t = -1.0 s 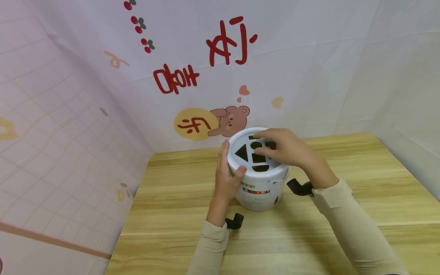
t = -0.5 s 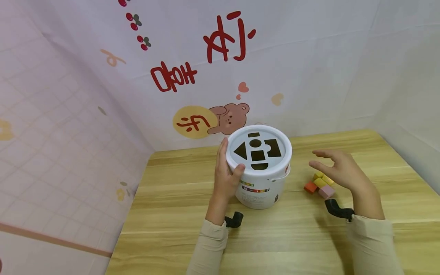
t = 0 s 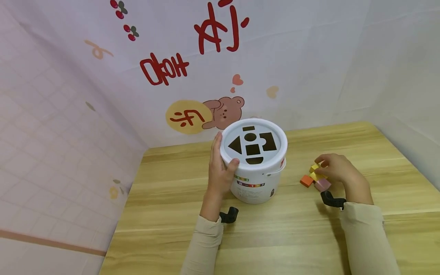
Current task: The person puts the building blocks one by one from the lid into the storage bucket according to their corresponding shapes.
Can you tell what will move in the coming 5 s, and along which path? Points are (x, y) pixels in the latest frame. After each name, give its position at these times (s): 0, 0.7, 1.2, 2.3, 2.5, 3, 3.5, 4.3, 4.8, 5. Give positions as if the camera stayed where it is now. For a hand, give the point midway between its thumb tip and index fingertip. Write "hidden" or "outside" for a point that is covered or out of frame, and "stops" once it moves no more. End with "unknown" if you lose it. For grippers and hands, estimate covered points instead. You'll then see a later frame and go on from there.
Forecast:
small yellow rectangular block: (314, 167) (309, 159) (297, 130) (256, 115) (249, 121) hidden hidden hidden hidden hidden
yellow rectangular block: (325, 174) (325, 174) (325, 174) (325, 174) (325, 174) (325, 174) (325, 174) (324, 173) (327, 168) (328, 156)
right hand: (318, 168) (310, 159) (300, 130) (259, 116) (250, 121) (250, 123) (326, 163) (330, 175) (328, 169) (328, 156)

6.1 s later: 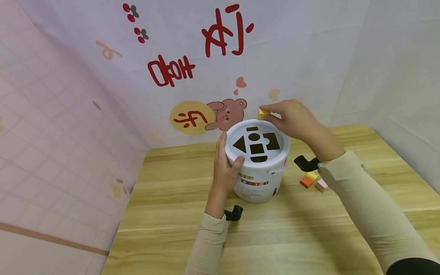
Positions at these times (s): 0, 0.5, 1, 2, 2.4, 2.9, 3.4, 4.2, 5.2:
yellow rectangular block: (263, 114) (255, 120) hidden hidden hidden hidden hidden hidden hidden
pink square block: (322, 185) (322, 185) (322, 185) (322, 183) (323, 183) (321, 160) (307, 130) (263, 138) hidden
right hand: (264, 114) (255, 120) (255, 125) (319, 184) (320, 182) (321, 161) (307, 132) (263, 140) (264, 148)

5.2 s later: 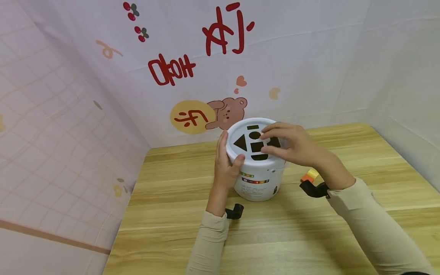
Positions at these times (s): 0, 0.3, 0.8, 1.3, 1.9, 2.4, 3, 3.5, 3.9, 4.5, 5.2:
yellow semicircular block: (313, 173) (313, 173) (312, 175) (312, 170) (309, 156) (297, 142) (272, 148) (261, 153) hidden hidden hidden
right hand: (265, 147) (298, 144) (313, 176) (312, 172) (310, 160) (299, 147) (272, 154) (263, 157) (268, 158) (307, 159) (304, 185)

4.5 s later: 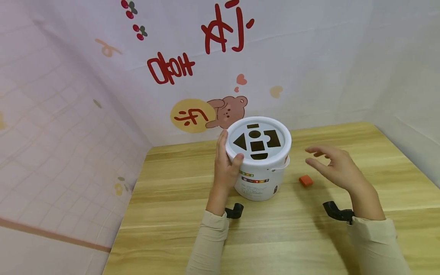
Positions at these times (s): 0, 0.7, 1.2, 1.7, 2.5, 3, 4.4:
orange rectangular block: (306, 180) (306, 180) (304, 161) (301, 130) (259, 115) (253, 121) hidden
right hand: (307, 158) (305, 185) (303, 160) (301, 131) (260, 116) (252, 124) (315, 132)

